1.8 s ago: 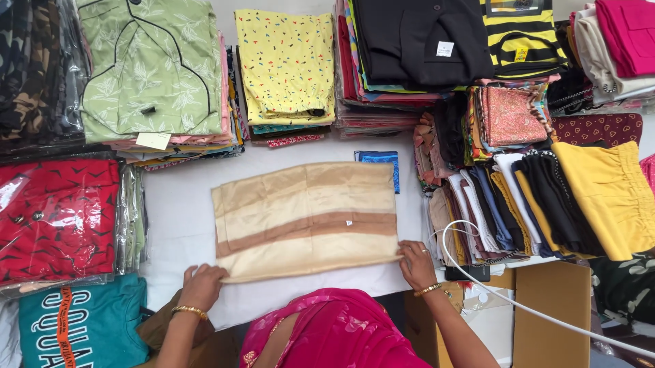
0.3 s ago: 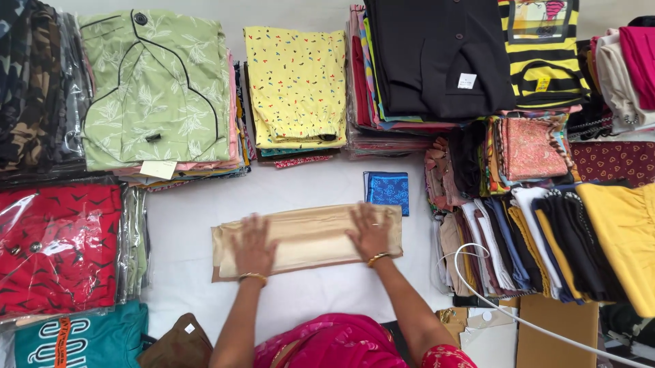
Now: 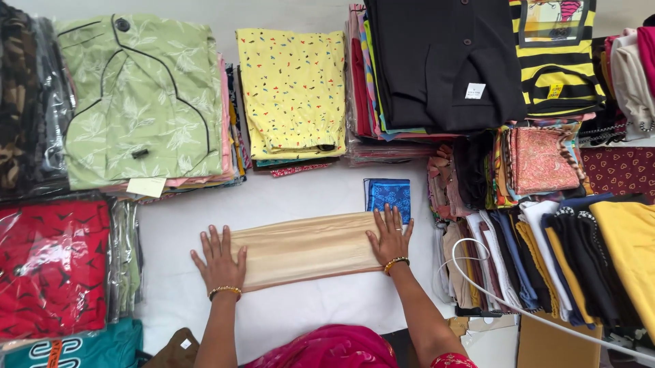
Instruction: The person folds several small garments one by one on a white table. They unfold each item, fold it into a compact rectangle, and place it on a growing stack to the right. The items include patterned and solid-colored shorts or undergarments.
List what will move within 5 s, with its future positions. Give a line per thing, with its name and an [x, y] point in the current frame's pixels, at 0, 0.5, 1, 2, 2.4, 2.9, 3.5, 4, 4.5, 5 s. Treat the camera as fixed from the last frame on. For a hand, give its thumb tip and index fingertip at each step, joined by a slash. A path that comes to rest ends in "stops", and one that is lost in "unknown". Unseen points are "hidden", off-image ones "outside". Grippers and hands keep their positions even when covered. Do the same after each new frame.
beige and tan striped satin cloth: [305, 250] [309, 248] [302, 249] [280, 255] [278, 254] [277, 254] [279, 250] [276, 253] [278, 250] [302, 248]
left hand: [244, 247]/[226, 226] [249, 244]/[228, 224] [333, 265]/[334, 246] [290, 231]/[306, 232] [307, 248]/[300, 230] [298, 249]/[293, 232] [293, 247]/[283, 230] [232, 261]/[200, 258] [242, 257]/[236, 247] [288, 252]/[282, 239]
right hand: [368, 230]/[377, 208] [369, 233]/[385, 210] [379, 244]/[410, 226] [307, 277]/[309, 248] [321, 279]/[319, 254] [315, 282]/[312, 259] [329, 266]/[332, 247] [286, 288]/[280, 258] [301, 278]/[302, 249] [327, 261]/[329, 241]

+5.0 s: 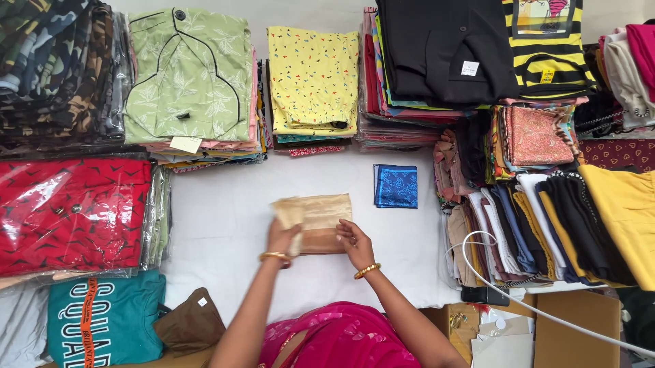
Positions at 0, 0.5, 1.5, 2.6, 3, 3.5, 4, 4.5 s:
beige and tan striped satin cloth: [314, 224] [324, 224] [321, 225] [322, 223] [321, 224] [319, 228] [331, 222] [510, 123]
blue patterned satin cloth: [396, 186] [396, 186] [392, 188] [325, 222] [321, 225] [319, 228] [332, 221] [517, 125]
left hand: [301, 227]/[296, 216] [314, 229]/[317, 219] [345, 248]/[347, 220] [312, 229]/[293, 202] [301, 235]/[292, 211] [305, 242]/[299, 223] [324, 237]/[323, 208] [483, 162]/[498, 108]
right hand: [338, 237]/[340, 219] [345, 225]/[349, 216] [399, 194]/[422, 185] [337, 230]/[339, 227] [339, 237]/[345, 231] [335, 241]/[350, 216] [349, 233]/[349, 205] [541, 149]/[579, 112]

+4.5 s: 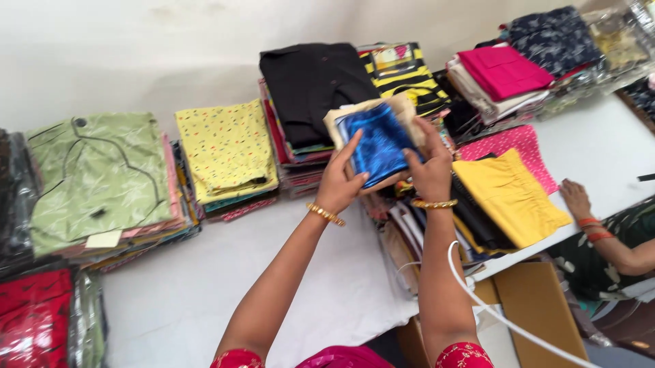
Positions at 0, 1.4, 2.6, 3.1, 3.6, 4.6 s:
beige and tan striped satin cloth: [377, 141] [403, 154] [421, 144] stops
blue patterned satin cloth: [378, 142] [405, 156] [422, 145] stops
brown cloth with white sticker: hidden hidden outside outside [244, 338] [284, 311]
left hand: [365, 178]/[358, 134] [411, 187]/[428, 165] outside [185, 351]/[185, 348] [246, 303]/[246, 294] [266, 327]/[270, 325]
right hand: [403, 154]/[414, 120] [430, 203]/[444, 179] [305, 323]/[286, 305] [287, 329]/[276, 305] [281, 295]/[271, 285] [315, 263]/[310, 266]

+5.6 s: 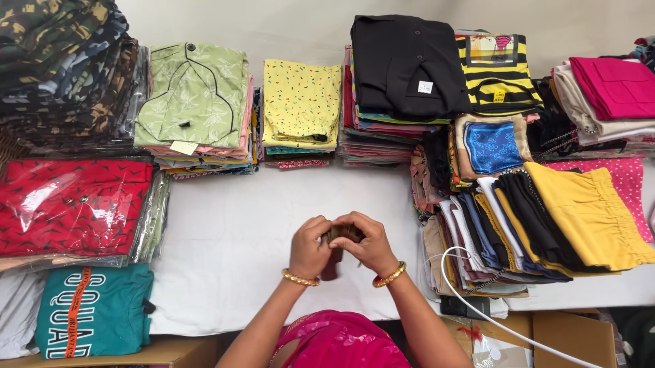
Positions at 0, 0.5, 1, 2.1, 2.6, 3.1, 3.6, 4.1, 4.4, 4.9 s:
brown cloth with white sticker: [338, 246] [309, 255] [310, 214] [321, 244] [321, 249] [320, 251] [319, 250] [321, 247] [320, 246] [325, 251]
left hand: [330, 235]/[335, 228] [308, 237]/[312, 232] [256, 202]/[266, 193] [305, 250]/[312, 241] [306, 250]/[298, 228] [300, 231]/[291, 212] [328, 264]/[326, 242] [311, 253]/[309, 230] [312, 250]/[307, 227] [293, 220]/[290, 199]
right hand: [332, 242]/[338, 224] [323, 260]/[325, 223] [367, 201]/[362, 191] [345, 255]/[340, 239] [346, 241]/[353, 218] [338, 229]/[344, 207] [314, 270]/[312, 245] [335, 250]/[341, 226] [328, 241]/[331, 216] [362, 220]/[362, 200]

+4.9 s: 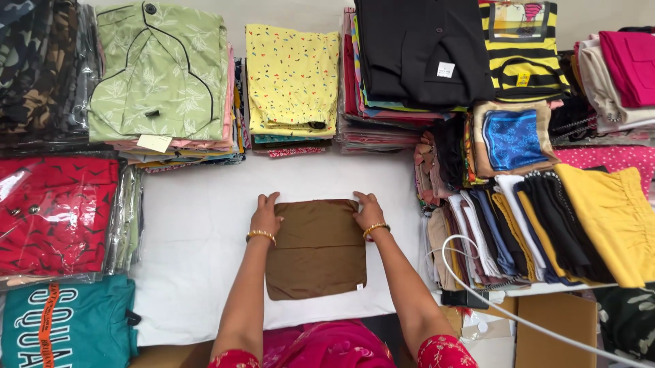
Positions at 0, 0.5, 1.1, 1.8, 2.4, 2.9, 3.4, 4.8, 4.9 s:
brown cloth with white sticker: [316, 248] [315, 201] [316, 231] [318, 245] [319, 245] [315, 244] [314, 242] [296, 249] [295, 249]
left hand: [280, 216]/[276, 193] [271, 176]/[268, 171] [275, 271]/[273, 262] [276, 243]/[268, 249] [309, 246]/[313, 232] [289, 252]/[281, 229] [309, 259]/[312, 246] [279, 260]/[271, 241] [278, 260]/[269, 239]
right hand: [355, 214]/[355, 192] [372, 178]/[375, 172] [371, 263]/[367, 259] [361, 234]/[365, 234] [337, 241]/[340, 227] [344, 243]/[352, 219] [354, 257]/[371, 234] [301, 281]/[296, 261] [302, 277]/[296, 260]

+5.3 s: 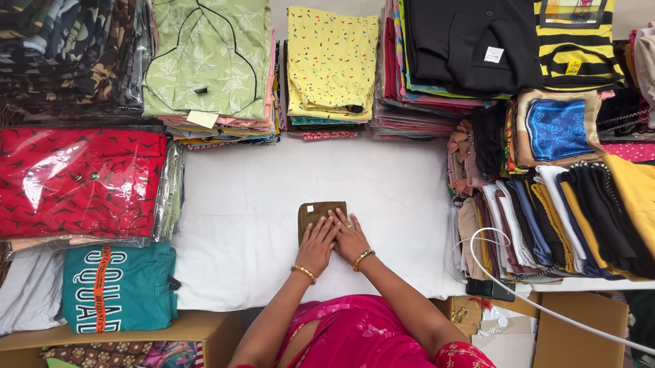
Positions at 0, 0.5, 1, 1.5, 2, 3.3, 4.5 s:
brown cloth with white sticker: [322, 224] [322, 224] [325, 224] [327, 224] [353, 215] [575, 128] [592, 123]
left hand: [331, 243]/[337, 222] [306, 238]/[301, 213] [321, 245]/[326, 223] [308, 233]/[296, 222] [335, 219]/[338, 200] [534, 136]/[546, 107] [516, 144]/[528, 117]
right hand: [329, 243]/[327, 219] [331, 236]/[333, 208] [340, 241]/[347, 215] [336, 238]/[338, 209] [370, 229]/[373, 204] [424, 263]/[428, 236] [409, 263]/[407, 236]

